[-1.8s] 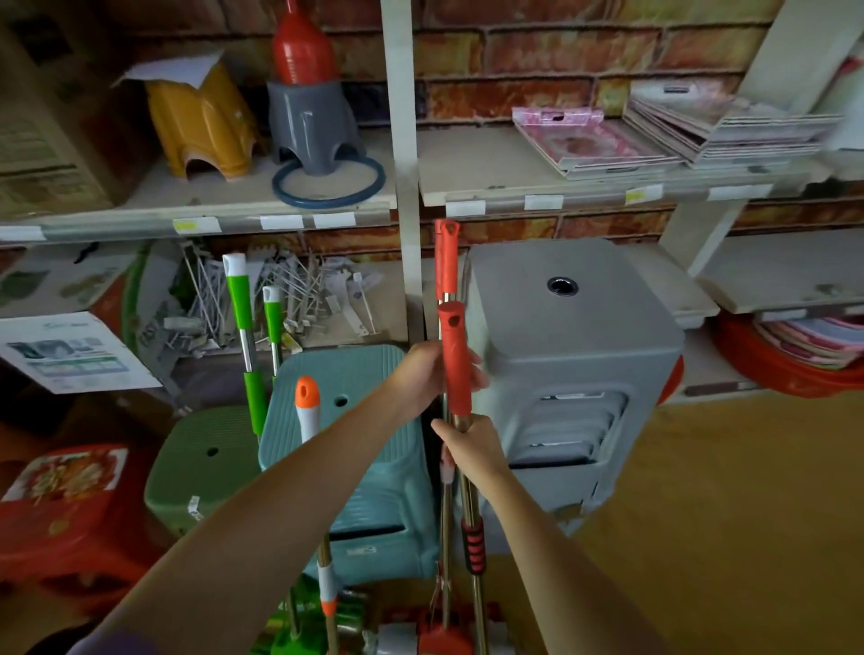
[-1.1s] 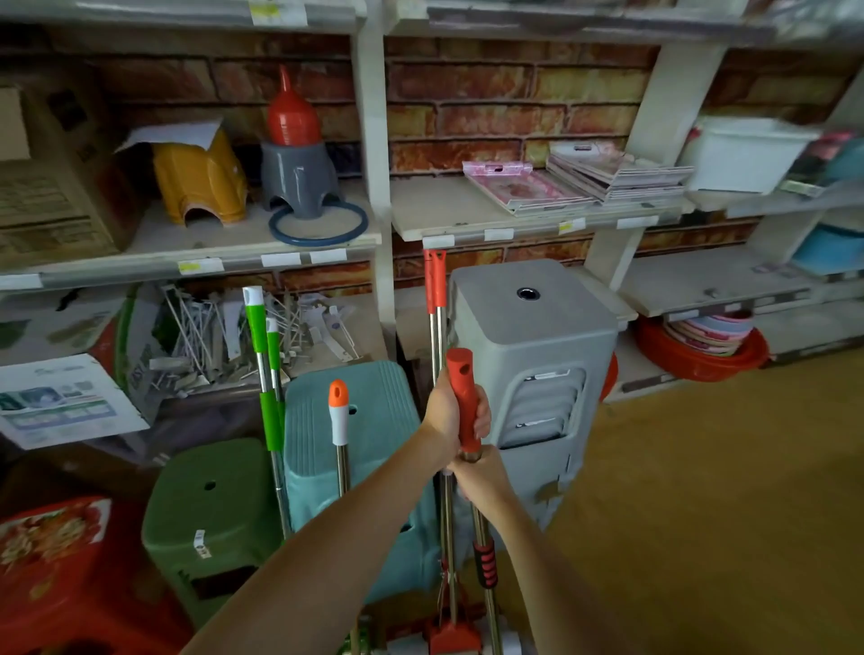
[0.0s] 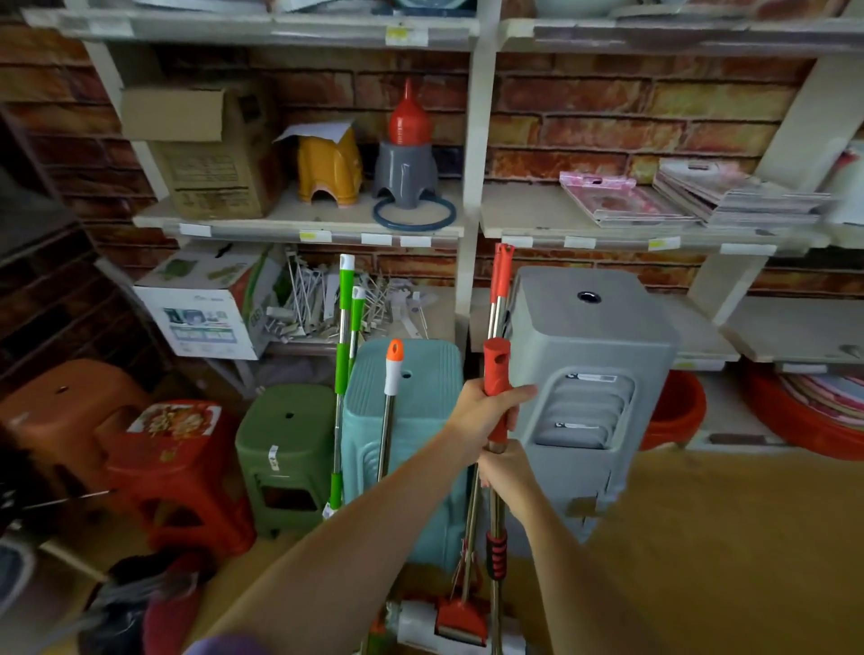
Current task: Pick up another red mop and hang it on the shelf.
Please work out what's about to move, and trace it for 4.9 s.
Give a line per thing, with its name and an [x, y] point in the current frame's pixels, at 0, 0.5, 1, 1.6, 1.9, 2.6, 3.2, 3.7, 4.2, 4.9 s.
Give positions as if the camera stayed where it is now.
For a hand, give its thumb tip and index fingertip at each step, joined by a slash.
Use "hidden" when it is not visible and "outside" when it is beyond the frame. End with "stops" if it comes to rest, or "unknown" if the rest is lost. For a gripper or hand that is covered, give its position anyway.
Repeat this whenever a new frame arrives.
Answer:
red mop with red-and-black foam grip: [497, 555] [471, 584] outside outside outside hidden outside hidden hidden hidden
left hand: [534, 395]/[512, 415] [463, 417]/[456, 428] [441, 468]/[423, 492] outside unknown
right hand: [471, 455]/[485, 465] [424, 473]/[450, 478] [393, 515]/[417, 528] outside outside unknown

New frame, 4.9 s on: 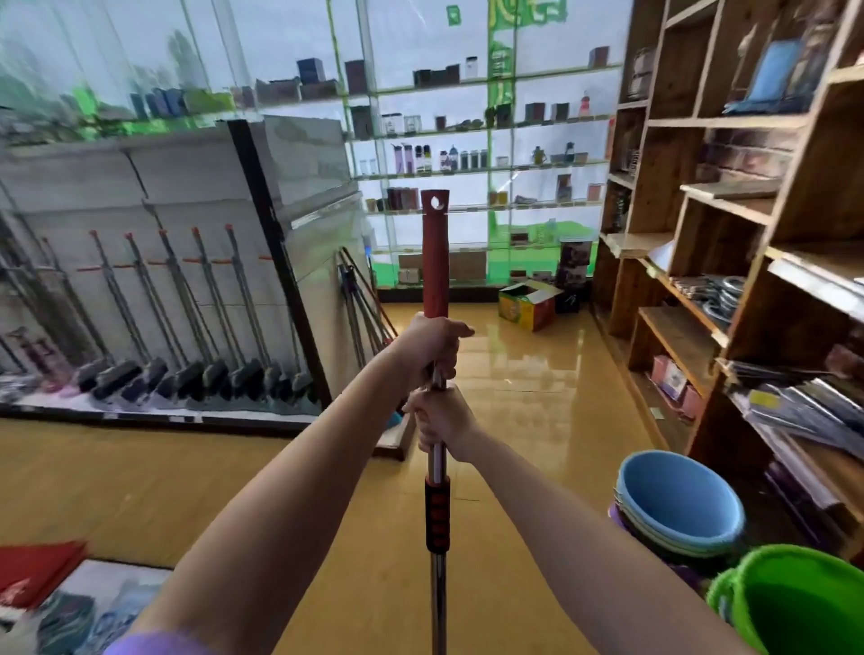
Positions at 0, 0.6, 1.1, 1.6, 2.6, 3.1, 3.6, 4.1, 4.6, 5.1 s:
red mop with red-and-black foam grip: [437, 515] [430, 392] [358, 344] [285, 314] [212, 287] [166, 295] [106, 292] [58, 307] [7, 307] outside
left hand: [469, 338]/[444, 336] [431, 271]/[417, 269] [356, 251]/[344, 250] [278, 239]/[265, 237] [178, 238]/[175, 235] [128, 245]/[125, 244] [68, 243]/[63, 242] outside outside outside
right hand: [412, 415]/[428, 408] [399, 336]/[409, 329] [334, 303]/[344, 295] [260, 286]/[271, 275] [172, 276]/[184, 266] [126, 284]/[135, 275] [63, 283]/[75, 274] [3, 301]/[13, 290] outside outside

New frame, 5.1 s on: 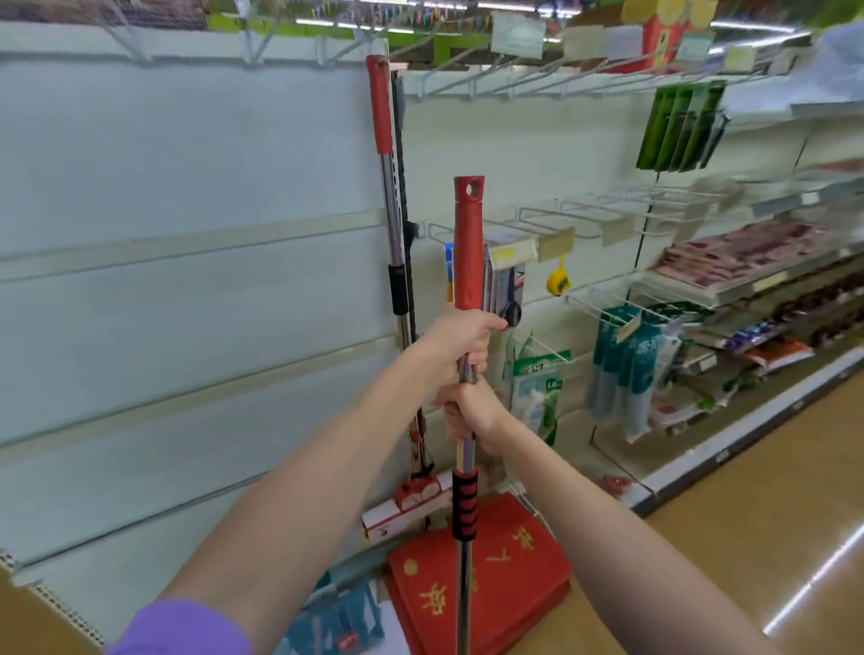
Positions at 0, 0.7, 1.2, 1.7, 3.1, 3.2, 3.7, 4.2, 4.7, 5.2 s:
red mop with red-and-black foam grip: [464, 505] [437, 393] [437, 358] [437, 336] [477, 296] [475, 296] [450, 302] [425, 285] [418, 280] [415, 283]
left hand: [502, 330]/[479, 330] [432, 193]/[425, 221] [432, 167]/[428, 209] [424, 184]/[428, 193] [452, 92]/[460, 97] [450, 91]/[459, 94] [428, 134]/[435, 138] [404, 180]/[418, 182] [385, 178]/[398, 171] [387, 180]/[387, 185]
right hand: [440, 404]/[463, 400] [397, 336]/[426, 331] [432, 234]/[420, 228] [400, 141]/[394, 156] [442, 27]/[426, 73] [440, 26]/[423, 72] [415, 53]/[401, 95] [384, 88]/[388, 104] [375, 95]/[382, 100] [373, 106]/[385, 99]

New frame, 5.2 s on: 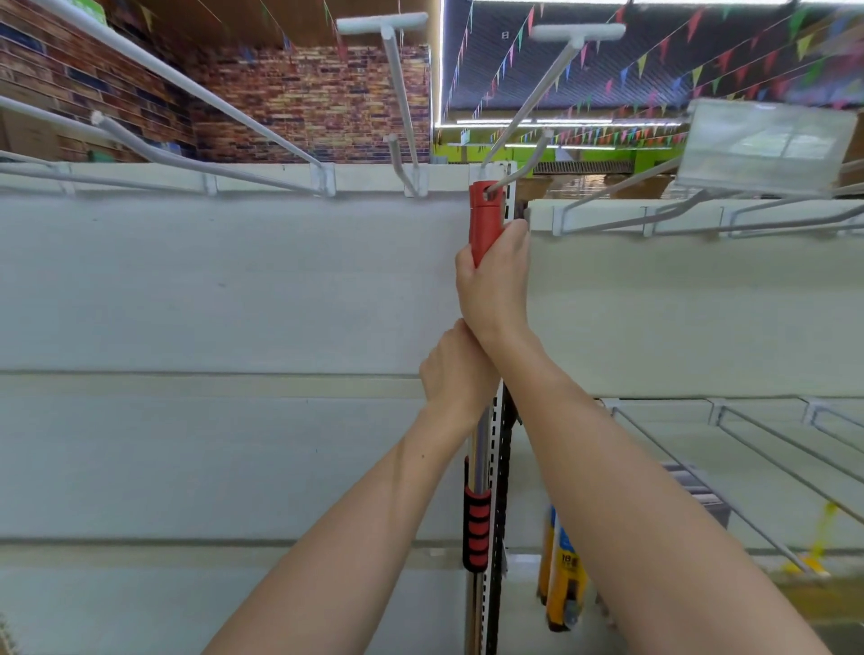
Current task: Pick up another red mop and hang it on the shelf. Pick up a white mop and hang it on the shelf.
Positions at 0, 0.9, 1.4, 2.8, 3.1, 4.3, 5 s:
left hand: [477, 346]/[475, 353] [495, 345]/[486, 349] [502, 345]/[493, 350] outside unknown
right hand: [471, 248]/[492, 238] [469, 261]/[489, 257] [465, 267]/[488, 261] outside outside outside outside

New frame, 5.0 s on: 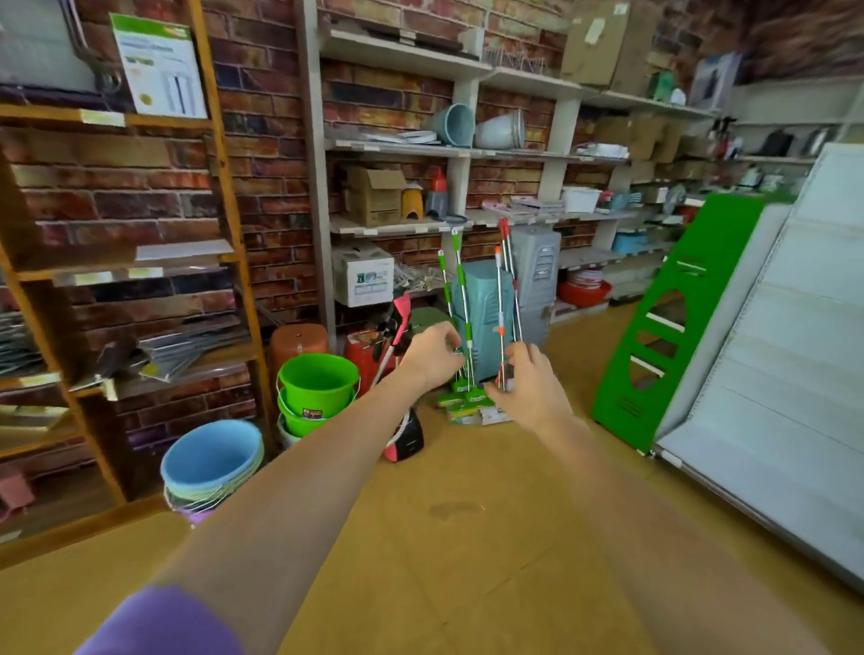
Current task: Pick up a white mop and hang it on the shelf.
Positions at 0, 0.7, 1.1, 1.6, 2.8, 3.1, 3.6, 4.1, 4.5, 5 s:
left hand: [459, 358]/[457, 348] [493, 298]/[491, 292] [516, 278]/[514, 274] [521, 267]/[519, 264] [526, 248]/[523, 246] [528, 248]/[525, 246] [522, 254]/[521, 254] [507, 267]/[497, 269] [507, 269]/[500, 268] [512, 274]/[511, 273]
right hand: [487, 385]/[505, 358] [514, 312]/[527, 295] [536, 288]/[551, 280] [532, 273]/[545, 267] [538, 255]/[545, 251] [540, 257]/[545, 255] [531, 261]/[536, 264] [509, 278]/[512, 281] [502, 285]/[504, 286] [504, 287]/[504, 286]

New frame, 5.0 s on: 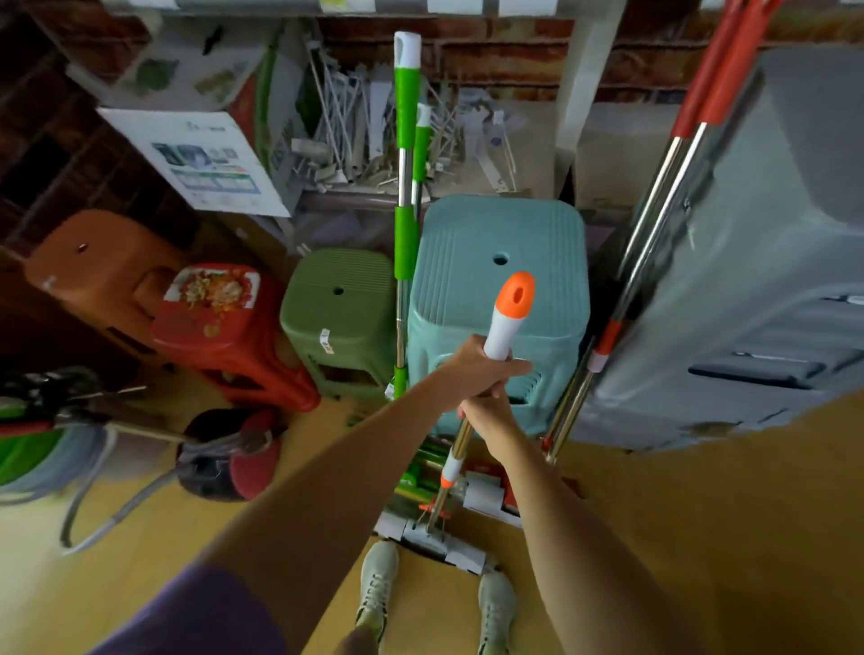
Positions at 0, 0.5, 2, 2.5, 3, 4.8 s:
white mop with orange tip: [452, 469] [418, 490] outside outside outside outside
left hand: [523, 369]/[498, 375] [431, 380]/[410, 404] unknown
right hand: [464, 393]/[462, 389] [384, 430]/[381, 441] outside outside outside unknown

